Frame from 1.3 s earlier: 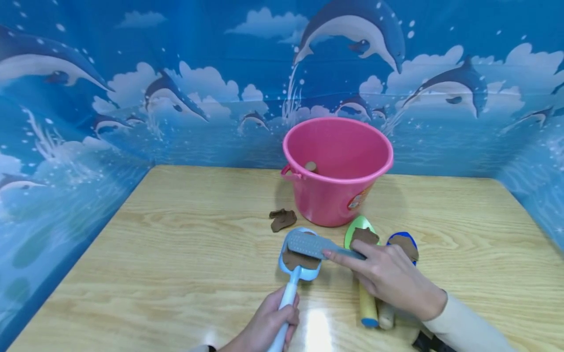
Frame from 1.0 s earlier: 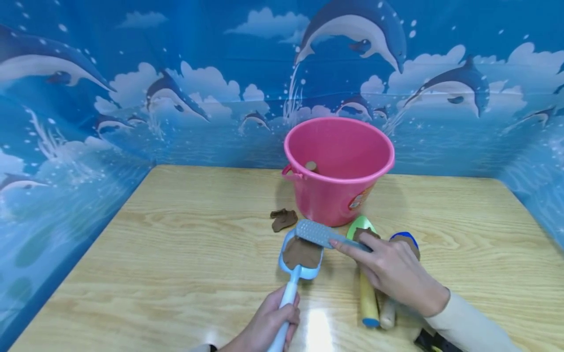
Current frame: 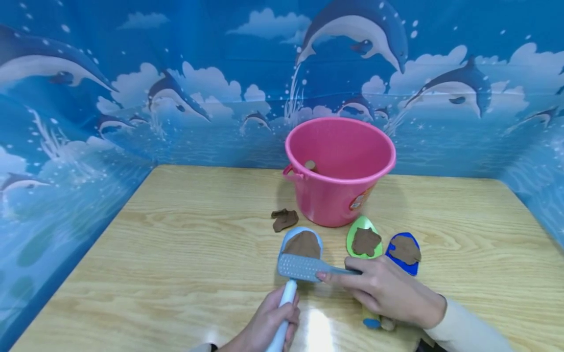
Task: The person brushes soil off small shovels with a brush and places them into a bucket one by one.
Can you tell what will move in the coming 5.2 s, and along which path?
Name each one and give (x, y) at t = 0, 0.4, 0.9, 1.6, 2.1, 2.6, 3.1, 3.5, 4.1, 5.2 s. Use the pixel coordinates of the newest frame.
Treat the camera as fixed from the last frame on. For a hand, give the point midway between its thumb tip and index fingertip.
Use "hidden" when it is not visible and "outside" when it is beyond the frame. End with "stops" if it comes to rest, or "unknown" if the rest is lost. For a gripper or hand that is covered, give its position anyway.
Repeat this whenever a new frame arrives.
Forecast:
gray-blue scrub brush: (320, 270) (329, 248) (324, 257) (323, 257) (320, 263) (322, 260) (325, 251) (322, 265) stops
brown soil lump: (302, 246) (300, 257) (305, 238) (304, 238) (304, 241) (304, 240) (294, 259) (305, 243) stops
right hand: (332, 279) (338, 265) (336, 270) (335, 270) (333, 275) (334, 272) (337, 269) (334, 275) stops

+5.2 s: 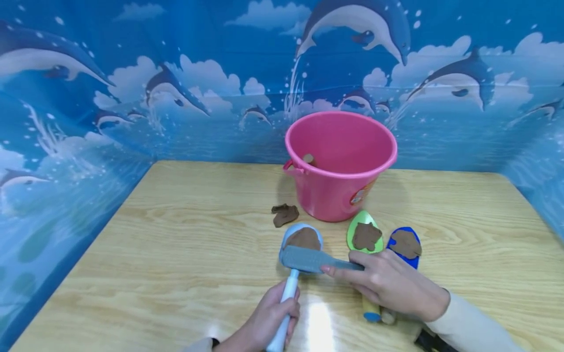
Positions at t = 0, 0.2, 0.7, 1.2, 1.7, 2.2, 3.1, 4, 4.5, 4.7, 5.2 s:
gray-blue scrub brush: (322, 262) (326, 254) (324, 257) (321, 261) (328, 244) (330, 238) (325, 247) (331, 234) (333, 234) (326, 247) (322, 256)
brown soil lump: (303, 240) (305, 235) (306, 236) (302, 238) (299, 250) (301, 245) (309, 230) (304, 242) (303, 240) (299, 228) (301, 233)
right hand: (334, 274) (338, 266) (336, 271) (336, 269) (338, 262) (339, 257) (337, 261) (340, 254) (340, 251) (337, 258) (336, 264)

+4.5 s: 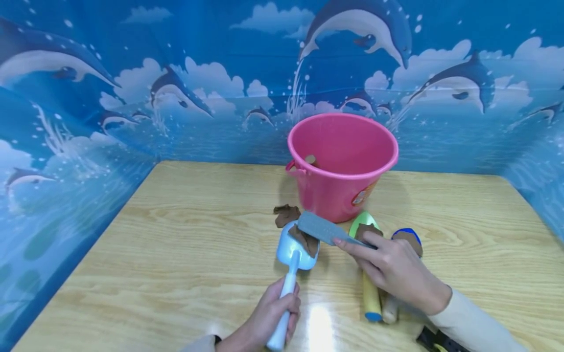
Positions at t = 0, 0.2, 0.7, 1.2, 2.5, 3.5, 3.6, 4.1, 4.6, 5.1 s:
gray-blue scrub brush: (335, 234) (328, 247) (324, 256) (338, 230) (333, 238) (337, 229) (329, 249) (329, 253) (338, 230) (333, 232)
brown soil lump: (305, 240) (301, 228) (303, 233) (316, 237) (307, 242) (307, 236) (306, 225) (308, 226) (296, 232) (283, 239)
right hand: (342, 251) (339, 258) (338, 264) (345, 249) (341, 253) (343, 248) (341, 255) (341, 258) (347, 248) (342, 246)

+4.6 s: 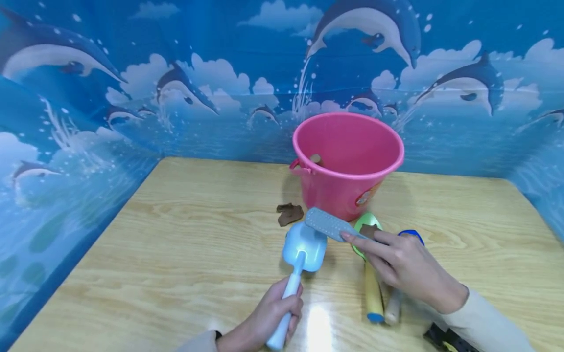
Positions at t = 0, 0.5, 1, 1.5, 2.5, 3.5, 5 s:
gray-blue scrub brush: (343, 230) (338, 232) (335, 238) (330, 244) (324, 259) stops
brown soil lump: (301, 232) (289, 238) stops
left hand: (301, 306) (302, 309) (302, 309) (300, 308) (302, 308) (303, 308) (302, 289)
right hand: (351, 248) (346, 246) (345, 248) (342, 257) (339, 263) stops

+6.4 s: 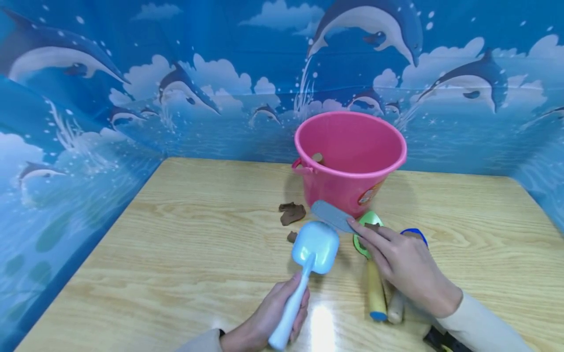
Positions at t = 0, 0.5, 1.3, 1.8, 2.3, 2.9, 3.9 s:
gray-blue scrub brush: (346, 222) (339, 233) (323, 261) (333, 238) (345, 225) (338, 232) (341, 232)
right hand: (352, 237) (350, 246) (339, 269) (345, 252) (351, 240) (348, 247) (346, 246)

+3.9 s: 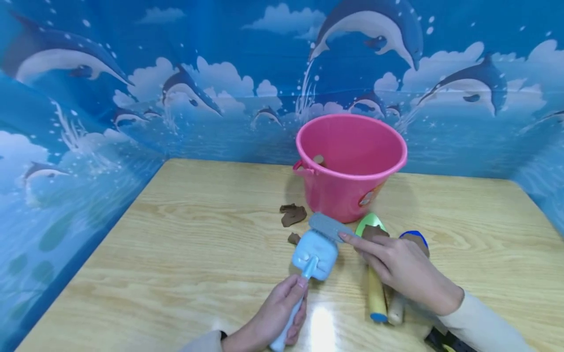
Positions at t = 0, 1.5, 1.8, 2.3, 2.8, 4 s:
light blue plastic shovel: (308, 273) (305, 276) (304, 274) (294, 267) (295, 267) (298, 272)
gray-blue scrub brush: (342, 233) (323, 262) (344, 230) (345, 226) (337, 235) (324, 254)
left hand: (308, 291) (310, 293) (310, 301) (303, 299) (302, 298) (305, 302)
right hand: (347, 247) (337, 267) (346, 246) (349, 246) (354, 250) (343, 259)

